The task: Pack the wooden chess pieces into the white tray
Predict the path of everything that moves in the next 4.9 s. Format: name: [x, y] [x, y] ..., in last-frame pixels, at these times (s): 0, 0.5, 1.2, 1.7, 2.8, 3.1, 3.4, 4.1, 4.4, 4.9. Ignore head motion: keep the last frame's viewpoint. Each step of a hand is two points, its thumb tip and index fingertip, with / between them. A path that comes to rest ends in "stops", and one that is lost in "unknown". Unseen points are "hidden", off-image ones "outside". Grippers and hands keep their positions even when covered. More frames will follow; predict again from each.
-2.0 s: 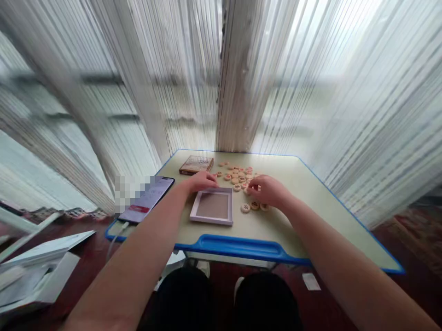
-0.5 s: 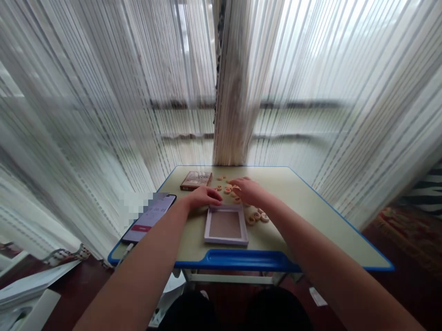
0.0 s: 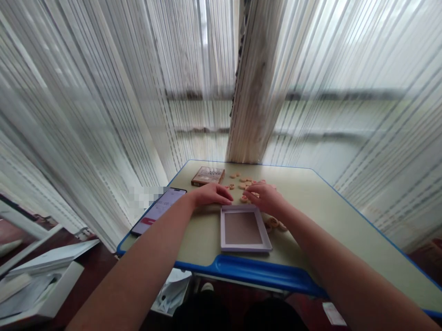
round wooden chess piece with red character: hidden hidden [244, 190] [227, 217] [232, 217] stops
left hand: [230, 205]/[232, 201] [223, 208]/[228, 202] [220, 210]/[219, 210] [221, 211]/[220, 212] [227, 209]/[223, 211] [230, 205]/[225, 206] [230, 200]/[226, 202] [229, 196]/[226, 200] [232, 198]/[225, 202] [229, 205]/[223, 206]
right hand: [245, 192]/[244, 197] [256, 197]/[246, 198] [245, 193]/[242, 191] [230, 218]/[225, 219] [273, 183]/[267, 183] [262, 189]/[260, 189] [260, 189]/[259, 189] [256, 191]/[252, 189] [257, 184]/[252, 183] [256, 188]/[255, 183]

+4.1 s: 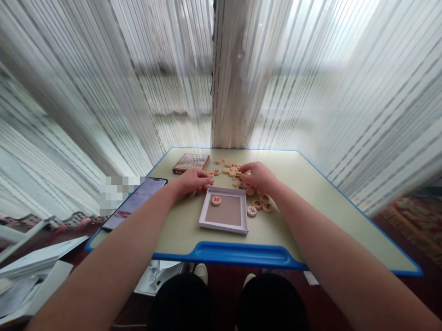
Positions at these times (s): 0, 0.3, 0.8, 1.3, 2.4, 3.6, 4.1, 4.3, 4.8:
round wooden chess piece with red character: [216, 200] [216, 200] [216, 200] [216, 200] [216, 200] [208, 208] [207, 203] [207, 199] [206, 198]
round wooden chess piece with red character: hidden hidden hidden [227, 171] [222, 201] hidden hidden hidden hidden
left hand: [213, 181]/[211, 185] [216, 183]/[210, 187] [213, 190]/[207, 191] [210, 190]/[207, 192] [205, 189]/[208, 191] [203, 191]/[204, 193] stops
right hand: [242, 174]/[238, 173] [243, 167]/[239, 167] [242, 171]/[242, 167] [226, 175]/[225, 172] [219, 202]/[212, 200] [207, 208]/[216, 205] [205, 207]/[209, 204] [205, 202]/[208, 197] [204, 200]/[206, 198]

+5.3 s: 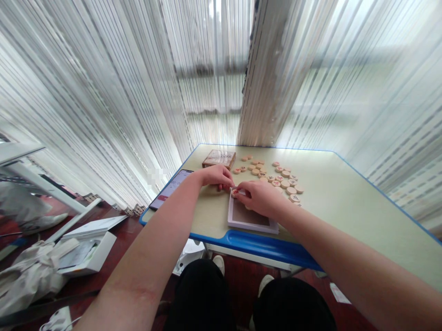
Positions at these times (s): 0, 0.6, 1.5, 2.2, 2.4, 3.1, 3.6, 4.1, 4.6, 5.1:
round wooden chess piece with red character: hidden [248, 205] [241, 198] [237, 190] [238, 189] [236, 190] [237, 189] [237, 190] [236, 190] [239, 193]
right hand: [235, 192]/[239, 194] [254, 209]/[244, 201] [246, 203]/[241, 197] [241, 193]/[236, 191] [239, 193]/[236, 192] [240, 195]/[241, 192] [238, 195]/[244, 194] [238, 194]/[244, 193] [236, 194]/[245, 193] [259, 172]/[255, 170]

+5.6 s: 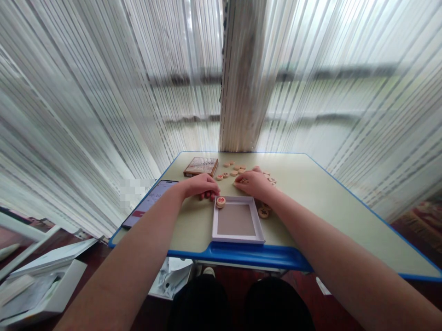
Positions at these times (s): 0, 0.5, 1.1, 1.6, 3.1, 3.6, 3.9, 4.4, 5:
left hand: [220, 191]/[218, 196] [212, 194]/[219, 197] [209, 194]/[220, 197] [208, 194]/[221, 196] [208, 191]/[219, 193] stops
right hand: [236, 182]/[236, 182] [246, 182]/[246, 183] [239, 184]/[242, 187] [257, 190]/[257, 189] [238, 174]/[235, 173] [243, 177]/[239, 176] [247, 181]/[244, 181] [238, 184]/[242, 184] [243, 179]/[243, 179]

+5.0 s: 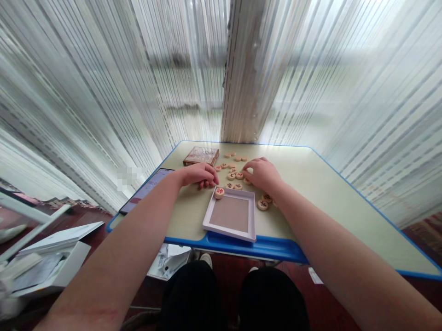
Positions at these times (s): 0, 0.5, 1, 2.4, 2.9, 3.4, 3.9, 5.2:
round wooden chess piece with red character: hidden hidden [241, 173] [222, 200] [218, 202] stops
right hand: [244, 170]/[244, 171] [247, 166]/[244, 169] [239, 174]/[241, 173] [228, 200]/[225, 196] [224, 205]/[222, 195] [215, 205]/[225, 203] [220, 193]/[219, 194] [215, 205]/[215, 203]

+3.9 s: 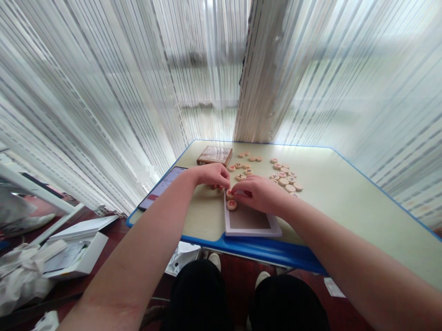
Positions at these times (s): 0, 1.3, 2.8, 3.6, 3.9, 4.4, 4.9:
left hand: [229, 187]/[225, 188] [228, 187]/[226, 188] [229, 183]/[231, 188] [227, 195]/[235, 191] stops
right hand: [236, 194]/[234, 195] [231, 206]/[230, 205] [256, 188]/[253, 189] [293, 174]/[296, 169] [290, 183]/[288, 181] [285, 188]/[280, 184] [284, 174]/[285, 177]

